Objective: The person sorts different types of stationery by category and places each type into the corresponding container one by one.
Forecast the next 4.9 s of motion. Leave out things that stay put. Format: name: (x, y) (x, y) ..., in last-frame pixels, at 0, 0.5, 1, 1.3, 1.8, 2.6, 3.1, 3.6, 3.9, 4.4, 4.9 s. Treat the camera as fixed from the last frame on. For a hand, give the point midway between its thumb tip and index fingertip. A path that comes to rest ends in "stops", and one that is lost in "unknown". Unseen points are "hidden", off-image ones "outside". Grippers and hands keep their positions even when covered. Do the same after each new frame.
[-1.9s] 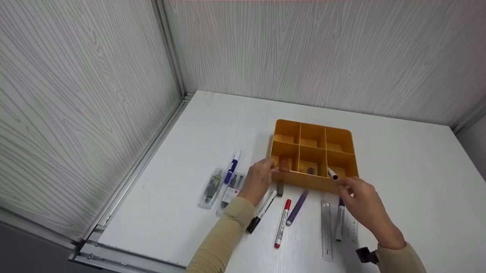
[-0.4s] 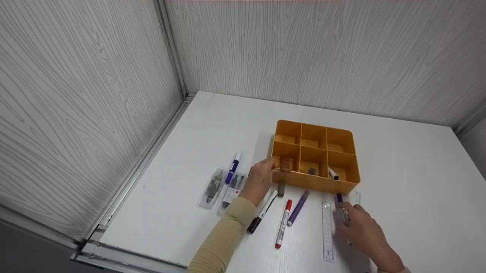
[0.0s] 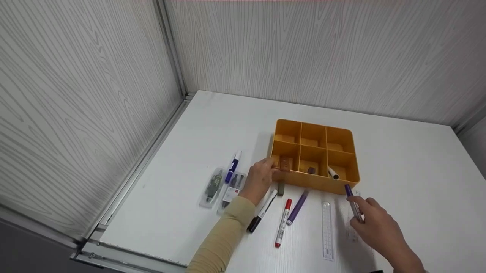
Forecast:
white marker with purple cap: (354, 205) (354, 179) (342, 168) (337, 169) stops
clear plastic ruler: (353, 228) (353, 228) (353, 228) (353, 228) (353, 228) (353, 228) (353, 228) (353, 228) (353, 228) (359, 208) (367, 209)
left hand: (273, 165) (274, 166) (275, 166) (275, 165) (274, 165) (276, 167) (272, 153) stops
right hand: (346, 206) (352, 180) (339, 169) (334, 167) (330, 164) (339, 165) (355, 164) (360, 184) (350, 202) (351, 207) (366, 213)

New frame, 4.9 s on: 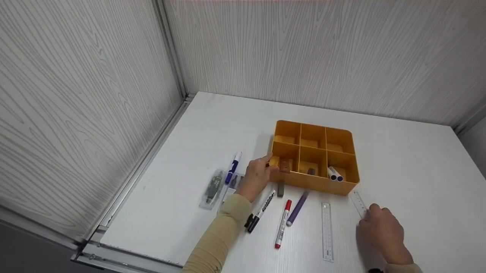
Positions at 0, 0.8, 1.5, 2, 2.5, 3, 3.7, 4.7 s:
clear plastic ruler: (363, 211) (366, 204) (376, 194) (369, 173) (339, 166) (308, 162) (286, 167) (283, 165)
right hand: (366, 214) (370, 212) (379, 200) (372, 180) (345, 170) (314, 167) (284, 171) (284, 163)

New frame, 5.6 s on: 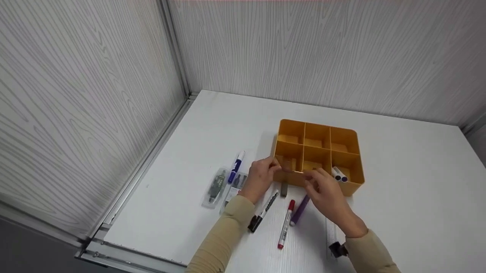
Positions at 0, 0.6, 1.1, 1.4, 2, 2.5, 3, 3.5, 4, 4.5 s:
clear plastic ruler with rounded end: (331, 234) (331, 234) (332, 229) (332, 224) (332, 220) (337, 226) (340, 229) (340, 230) (337, 233) (334, 234)
right hand: (300, 176) (326, 199) (324, 222) (326, 224) (334, 219) (331, 213) (326, 205) (327, 205) (330, 207) (332, 208)

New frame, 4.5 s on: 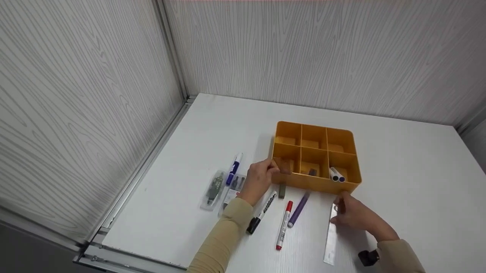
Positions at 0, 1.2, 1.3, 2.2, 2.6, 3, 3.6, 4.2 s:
clear plastic ruler with rounded end: (331, 234) (317, 181) (312, 177) (290, 170) stops
right hand: (329, 208) (325, 165) (325, 160) (289, 173) (288, 174) (290, 172) (295, 198) (295, 207)

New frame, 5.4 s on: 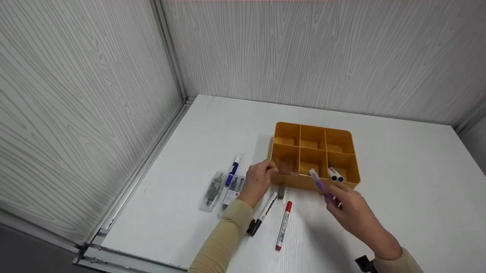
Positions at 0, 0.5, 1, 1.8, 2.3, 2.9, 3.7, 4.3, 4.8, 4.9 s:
purple highlighter pen: (323, 188) (347, 169) (342, 173) stops
white marker with red cap: (283, 226) (283, 226) (283, 226) (283, 226) (283, 226) (283, 226) (294, 220) (307, 207) (335, 173) (341, 171)
right hand: (321, 195) (345, 173) (340, 173) (335, 168) (300, 190) (275, 219) (284, 223) (302, 211) (333, 178) (341, 174)

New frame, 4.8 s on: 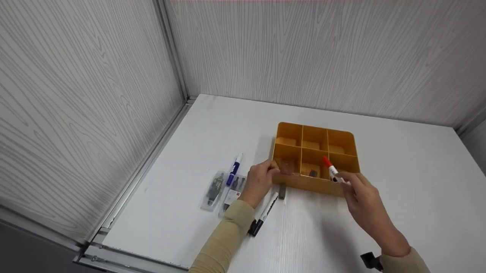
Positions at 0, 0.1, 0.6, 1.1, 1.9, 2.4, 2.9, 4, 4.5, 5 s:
white marker with red cap: (336, 174) (343, 172) (354, 174) (347, 176) hidden hidden hidden (348, 178) stops
right hand: (335, 179) (342, 175) (350, 174) (346, 174) (337, 176) (335, 174) (332, 172) (277, 197) (280, 193) (285, 195)

